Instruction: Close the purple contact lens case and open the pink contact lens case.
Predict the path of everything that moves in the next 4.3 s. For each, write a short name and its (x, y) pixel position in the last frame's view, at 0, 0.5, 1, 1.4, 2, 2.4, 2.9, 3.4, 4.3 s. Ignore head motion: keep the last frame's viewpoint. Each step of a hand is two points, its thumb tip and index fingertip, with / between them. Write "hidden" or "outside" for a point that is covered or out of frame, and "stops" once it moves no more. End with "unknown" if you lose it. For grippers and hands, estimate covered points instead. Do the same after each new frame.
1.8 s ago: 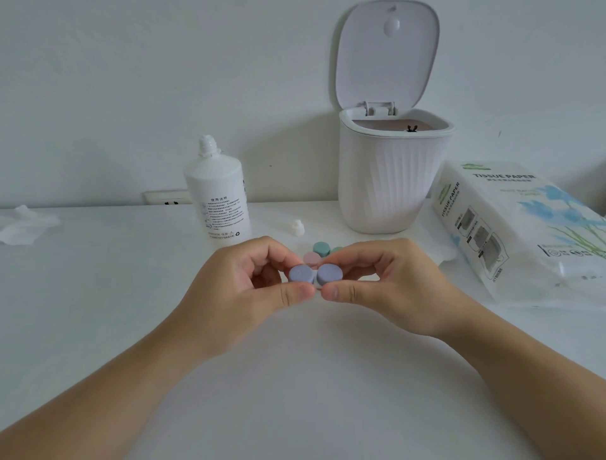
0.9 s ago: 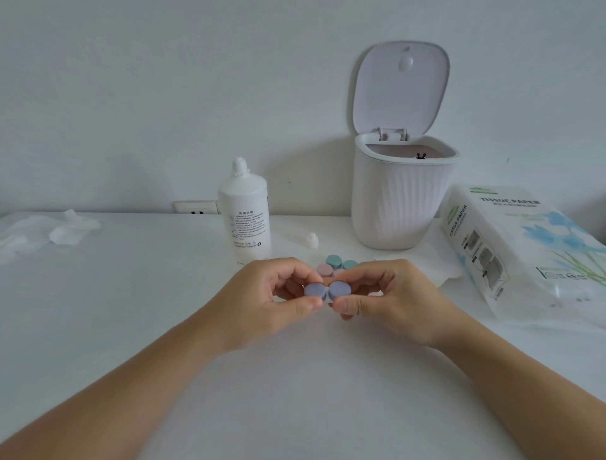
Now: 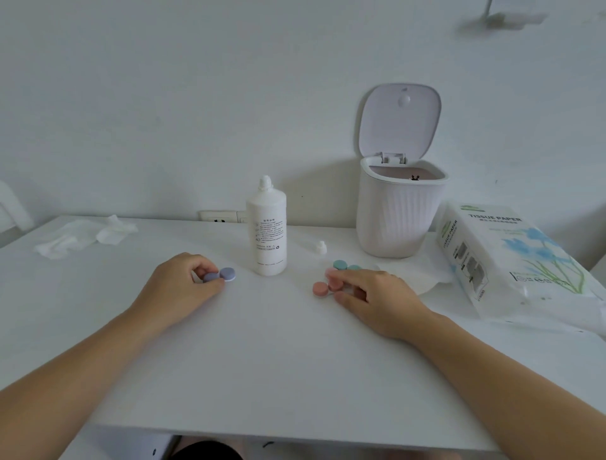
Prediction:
white contact lens case base: (328, 289) (334, 296) (335, 297) (337, 304) (338, 308) stops
coral pink lens case cap: (336, 284) (342, 293) (344, 297) (345, 301) (347, 307) (347, 307) (348, 309) (347, 307) (366, 282)
coral pink lens case cap: (320, 288) (325, 292) (326, 294) (328, 302) (330, 305) stops
left hand: (225, 278)/(216, 280) (249, 275)/(240, 268) (335, 303)/(331, 287) (334, 313)/(327, 301) (335, 316)/(333, 305) (337, 321)/(329, 307) stops
right hand: (339, 292)/(330, 273) (337, 301)/(342, 291) (336, 302)/(347, 294) (338, 310)/(346, 299) (342, 317)/(345, 309) (343, 311)/(344, 305) (346, 312)/(334, 289) (341, 317)/(338, 302) (359, 289)/(362, 284)

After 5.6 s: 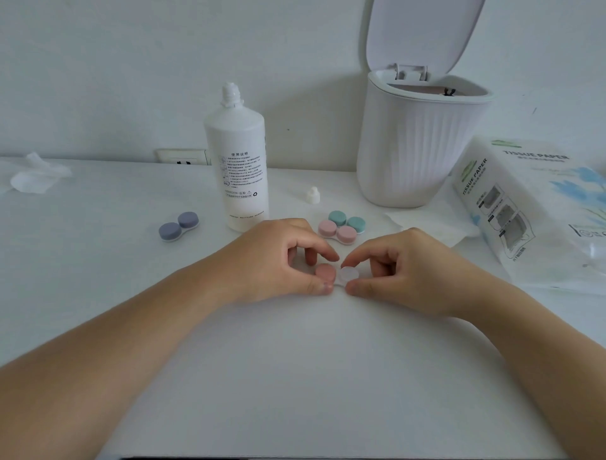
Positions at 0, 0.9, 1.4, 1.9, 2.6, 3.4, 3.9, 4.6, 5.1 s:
coral pink lens case cap: (326, 273) (325, 273) (325, 272) (325, 272) (325, 271) (326, 271) (316, 242) (306, 250) hidden
left hand: (334, 288)/(341, 262) (339, 285)/(330, 272) (324, 288)/(335, 267) (335, 281)/(333, 270) (342, 295)/(325, 260) (325, 284)/(347, 258) (333, 255)/(326, 244) (313, 244)/(312, 224) (330, 291)/(330, 265)

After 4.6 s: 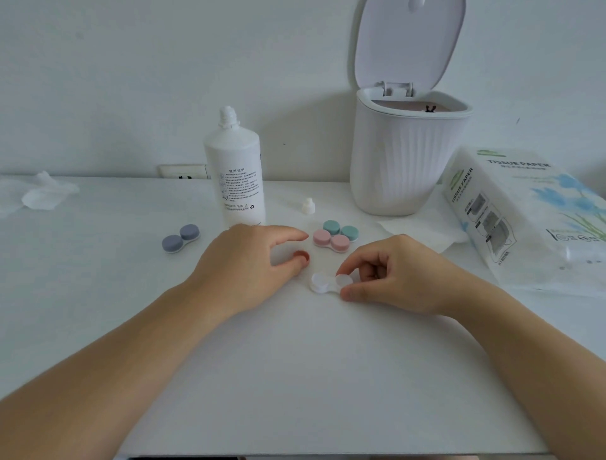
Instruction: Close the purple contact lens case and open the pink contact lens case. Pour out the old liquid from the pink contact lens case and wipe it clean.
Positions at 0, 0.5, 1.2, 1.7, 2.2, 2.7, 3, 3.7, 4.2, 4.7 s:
white contact lens case base: (331, 283) (332, 283) (333, 279) (326, 266) (320, 256) (330, 212) (356, 151) (383, 79) (395, 75) (418, 56)
white tissue sheet: (424, 232) (424, 232) (424, 232) (424, 232) (420, 231) (431, 230) (441, 221) (448, 212) (456, 209) (456, 209)
left hand: (307, 252)/(307, 233) (324, 297)/(324, 272) (326, 290)/(325, 275) (319, 275)/(317, 267) (314, 261)/(311, 259) (329, 219)/(322, 213) (350, 153)/(348, 149) (386, 79)/(380, 73) (392, 62)/(403, 69) (398, 28)/(431, 42)
right hand: (341, 291)/(340, 280) (342, 291)/(338, 278) (342, 285)/(338, 275) (421, 217)/(419, 203) (418, 232)/(424, 246) (415, 236)/(411, 241) (416, 234)/(409, 238) stops

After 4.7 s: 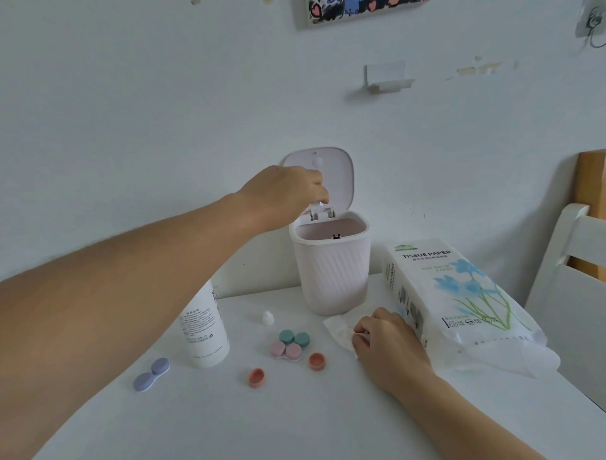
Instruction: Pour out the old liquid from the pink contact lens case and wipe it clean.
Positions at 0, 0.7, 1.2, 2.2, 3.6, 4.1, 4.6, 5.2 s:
white contact lens case base: (319, 203) (316, 202) (308, 212) (260, 347) (261, 357) (263, 370) stops
white tissue sheet: (346, 328) (345, 330) (344, 330) (305, 347) (234, 379) (235, 383) (245, 389) (241, 372)
left hand: (299, 191)/(327, 193) (309, 195)/(321, 190) (312, 212)/(297, 209) (257, 356)/(255, 338) (264, 369)/(266, 341) (274, 385)/(263, 363) (269, 374)/(272, 356) (271, 382)/(253, 370)
right hand: (357, 327)/(355, 332) (356, 327)/(355, 332) (357, 328)/(355, 333) (348, 323)/(342, 321) (273, 360)/(272, 377) (272, 364)/(267, 386) (272, 376)/(280, 399) (275, 354)/(276, 378)

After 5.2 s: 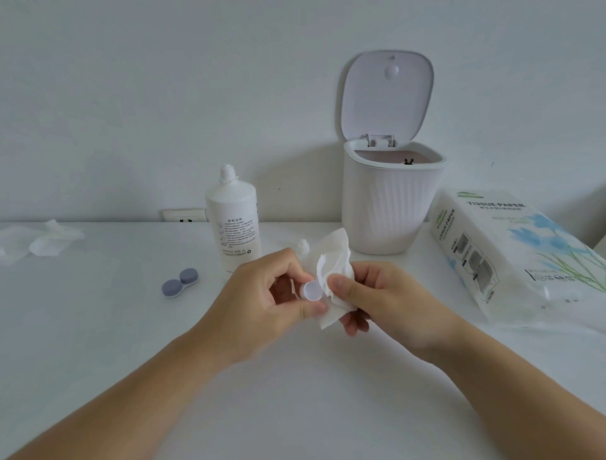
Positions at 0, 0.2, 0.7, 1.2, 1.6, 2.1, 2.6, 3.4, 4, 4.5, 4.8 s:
white contact lens case base: (320, 289) (316, 289) (318, 291) (320, 294) (315, 287) (316, 293) (302, 270) (316, 285) (312, 285) (319, 289) (313, 296)
white tissue sheet: (333, 277) (329, 303) (331, 278) (335, 278) (327, 300) (331, 299) (352, 250) (331, 270) (326, 295) (336, 272) (327, 316)
left hand: (323, 305)/(305, 290) (315, 296)/(323, 282) (328, 311)/(302, 291) (327, 312)/(302, 293) (312, 294)/(316, 272) (321, 308)/(308, 288) (296, 271)/(306, 254) (314, 285)/(311, 272) (308, 291)/(329, 272) (328, 307)/(307, 288) (323, 301)/(329, 283)
right hand: (329, 277)/(327, 303) (321, 300)/(329, 325) (325, 277)/(328, 306) (329, 279)/(328, 305) (321, 303)/(329, 327) (326, 299)/(330, 323) (348, 252)/(338, 282) (323, 281)/(320, 291) (321, 299)/(322, 316) (331, 278)/(323, 300) (319, 312)/(328, 336)

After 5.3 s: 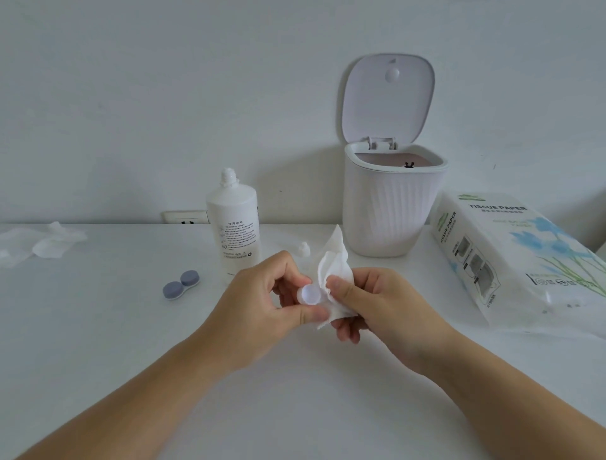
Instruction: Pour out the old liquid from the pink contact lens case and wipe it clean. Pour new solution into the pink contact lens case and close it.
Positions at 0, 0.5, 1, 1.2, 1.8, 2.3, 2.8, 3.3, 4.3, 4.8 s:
white contact lens case base: (317, 292) (313, 291) (305, 273) (302, 271) (308, 277) (318, 283) (335, 274) (334, 280) (340, 265) (337, 274)
white tissue sheet: (335, 276) (330, 288) (344, 253) (374, 242) (369, 269) (378, 290) (378, 290) (378, 290) (378, 290) hidden
white lens solution bottle: (235, 222) (235, 222) (235, 222) (235, 222) (235, 222) (235, 222) (235, 222) (236, 232) (264, 230) (269, 244)
left hand: (328, 311)/(302, 292) (325, 308)/(309, 289) (314, 286)/(291, 273) (310, 282)/(291, 269) (313, 284)/(298, 272) (322, 292)/(307, 276) (265, 242)/(255, 236) (254, 246)/(227, 215) (272, 267)/(260, 204) (259, 269)/(266, 216)
right hand: (327, 277)/(322, 306) (322, 288)/(324, 315) (347, 258)/(342, 261) (385, 245)/(387, 259) (362, 291)/(360, 247) (325, 298)/(323, 279) (339, 281)/(334, 276) (338, 282)/(336, 284) (348, 274)/(344, 257) (341, 282)/(340, 275)

